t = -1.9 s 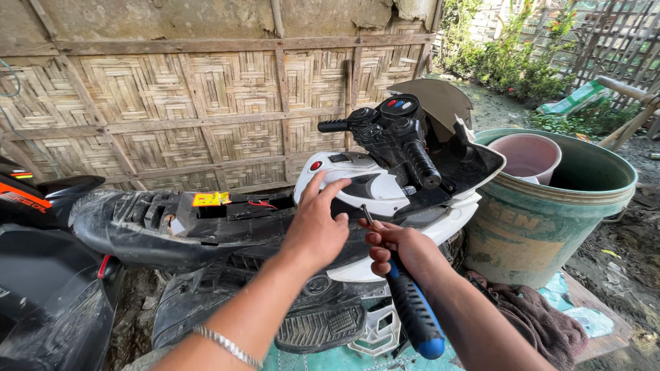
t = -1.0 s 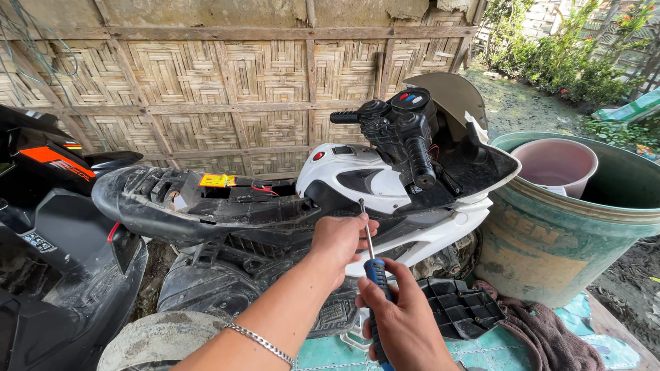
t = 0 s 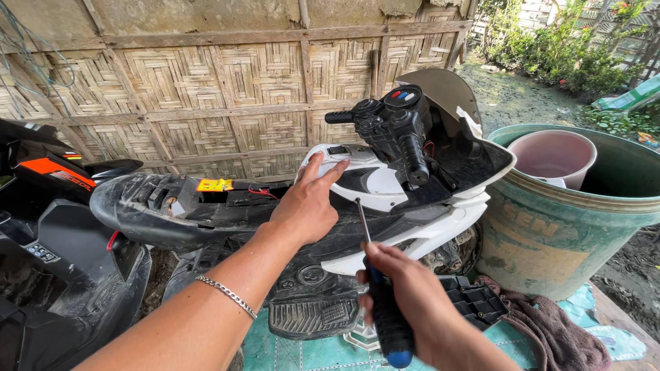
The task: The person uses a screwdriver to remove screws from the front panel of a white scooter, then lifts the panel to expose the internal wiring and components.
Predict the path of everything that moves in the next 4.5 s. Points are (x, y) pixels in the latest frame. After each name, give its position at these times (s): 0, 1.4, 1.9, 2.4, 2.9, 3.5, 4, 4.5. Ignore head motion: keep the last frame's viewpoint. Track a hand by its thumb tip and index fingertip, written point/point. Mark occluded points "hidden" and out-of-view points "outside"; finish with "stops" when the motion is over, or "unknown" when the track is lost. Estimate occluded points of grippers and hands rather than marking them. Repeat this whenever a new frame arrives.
blue and black screwdriver: (381, 289) (386, 288) (394, 296) (392, 288) (382, 294) (375, 296) (377, 292) (376, 290)
left hand: (323, 206)/(346, 158) (324, 211)/(343, 160) (324, 211)/(341, 158) (365, 227)/(357, 254) (377, 258)/(387, 263) (375, 248)/(384, 247) (363, 245)/(376, 241) (367, 244)/(376, 243)
right hand: (372, 244)/(362, 249) (367, 219)/(353, 228) (362, 224)/(361, 242) (369, 220)/(355, 223) (365, 217)/(351, 224) (363, 212)/(352, 220) (358, 209)/(349, 219) (354, 206)/(353, 213)

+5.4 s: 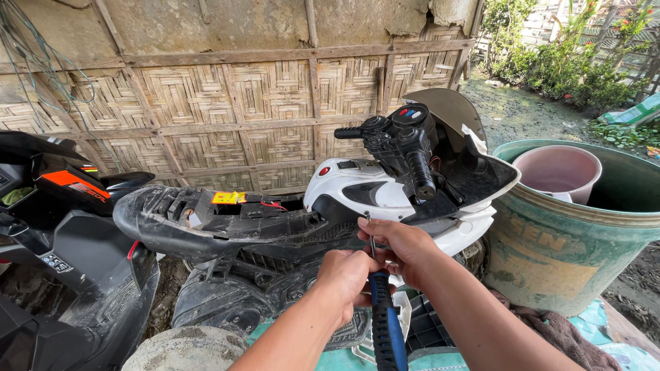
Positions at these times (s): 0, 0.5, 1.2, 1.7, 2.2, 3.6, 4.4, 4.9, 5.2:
blue and black screwdriver: (383, 303) (376, 302) (387, 306) (384, 305) (387, 302) (373, 305) (373, 303) (376, 303) (365, 304)
right hand: (360, 221)/(362, 227) (366, 217)/(357, 229) (365, 225)/(372, 236) (360, 222)/(368, 235) (361, 219)/(370, 231) (364, 217)/(358, 228) (369, 224)/(358, 225) (370, 223)/(360, 226) (370, 210)/(370, 220)

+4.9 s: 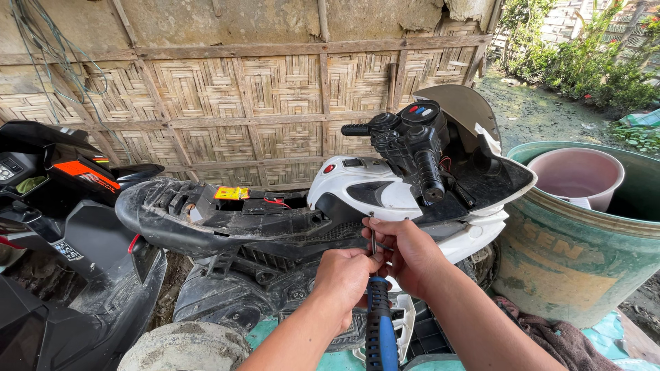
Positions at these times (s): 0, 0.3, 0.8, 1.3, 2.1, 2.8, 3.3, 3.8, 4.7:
blue and black screwdriver: (377, 305) (365, 306) (348, 305) (346, 305) (358, 288) (344, 286) (362, 290) (390, 279) (423, 300)
left hand: (381, 253)/(388, 267) (376, 259)/(378, 272) (356, 258)/(359, 264) (356, 258)/(356, 262) (367, 239)/(368, 243) (338, 226)/(354, 233) (352, 233)/(363, 238) (364, 233)/(378, 228) (401, 245)/(413, 229)
right hand: (374, 222)/(363, 225) (375, 208)/(374, 219) (373, 210)/(373, 219) (371, 213)/(375, 216) (371, 223)/(376, 215) (360, 246)/(362, 239) (372, 259)/(365, 248) (378, 266)/(404, 252) (427, 276)/(415, 260)

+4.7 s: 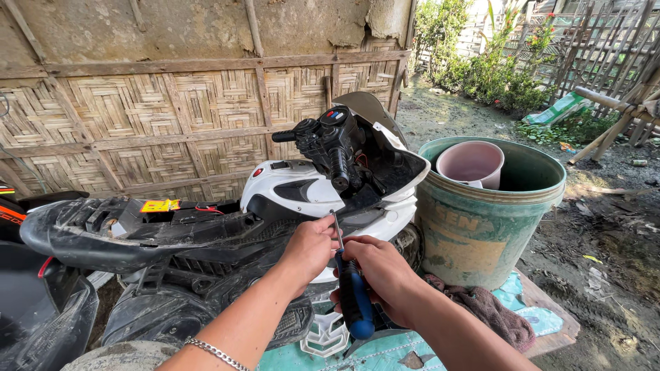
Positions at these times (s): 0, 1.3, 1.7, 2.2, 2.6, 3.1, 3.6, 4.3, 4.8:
blue and black screwdriver: (350, 280) (355, 275) (355, 266) (356, 256) (354, 280) (368, 278) (367, 283) (375, 282) (367, 278)
left hand: (329, 235)/(340, 220) (333, 234)/(349, 242) (330, 230)/(348, 227) (327, 236)/(347, 226) (325, 249)/(345, 232) (335, 252)/(347, 231) (326, 266)/(337, 276) (376, 253)/(386, 290) (373, 246)/(390, 276)
right hand: (344, 255)/(338, 245) (342, 244)/(338, 250) (349, 238)/(341, 248) (350, 230)/(338, 238) (340, 245)/(335, 246) (360, 254)/(351, 245) (350, 242)/(340, 250) (348, 235)/(344, 244) (344, 225)/(337, 233)

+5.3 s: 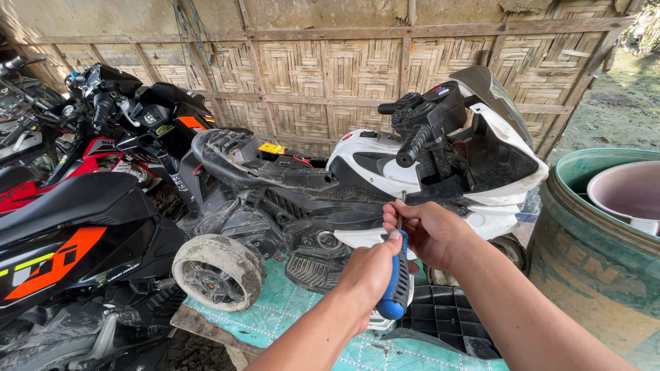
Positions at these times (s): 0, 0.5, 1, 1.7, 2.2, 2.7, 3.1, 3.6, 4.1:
blue and black screwdriver: (396, 264) (394, 269) (397, 269) (389, 267) (390, 268) (392, 259) (394, 286) (392, 274) (390, 271)
left hand: (397, 232)/(411, 270) (400, 243)/(399, 279) (406, 249)/(396, 276) (409, 265)/(392, 279) (413, 265)/(393, 278) (403, 248)/(393, 269) (405, 273)/(388, 296) (406, 263)/(391, 281) (404, 261)/(391, 276)
right hand: (396, 202)/(388, 207) (399, 203)/(392, 206) (402, 202)/(395, 206) (401, 199)/(398, 203) (402, 196)/(399, 202) (402, 181)/(394, 187) (398, 208)/(391, 212) (401, 196)/(390, 202) (400, 194)/(390, 202)

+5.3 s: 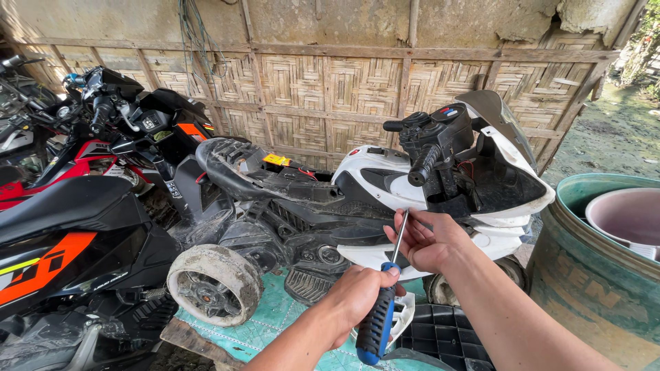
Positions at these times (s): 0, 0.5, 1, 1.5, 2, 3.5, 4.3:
blue and black screwdriver: (385, 291) (358, 286) (324, 243) (316, 233) (335, 227) (361, 152) (370, 161)
left hand: (394, 272)/(401, 298) (369, 262)/(375, 290) (312, 217)/(330, 229) (301, 217)/(326, 210) (320, 207)/(343, 218) (312, 156)/(323, 163) (332, 179)/(324, 175)
right hand: (413, 212)/(406, 214) (408, 211)/(406, 211) (363, 217)/(361, 221) (339, 233)/(344, 228) (336, 212)/(348, 223) (360, 154)/(351, 141) (369, 167)/(357, 150)

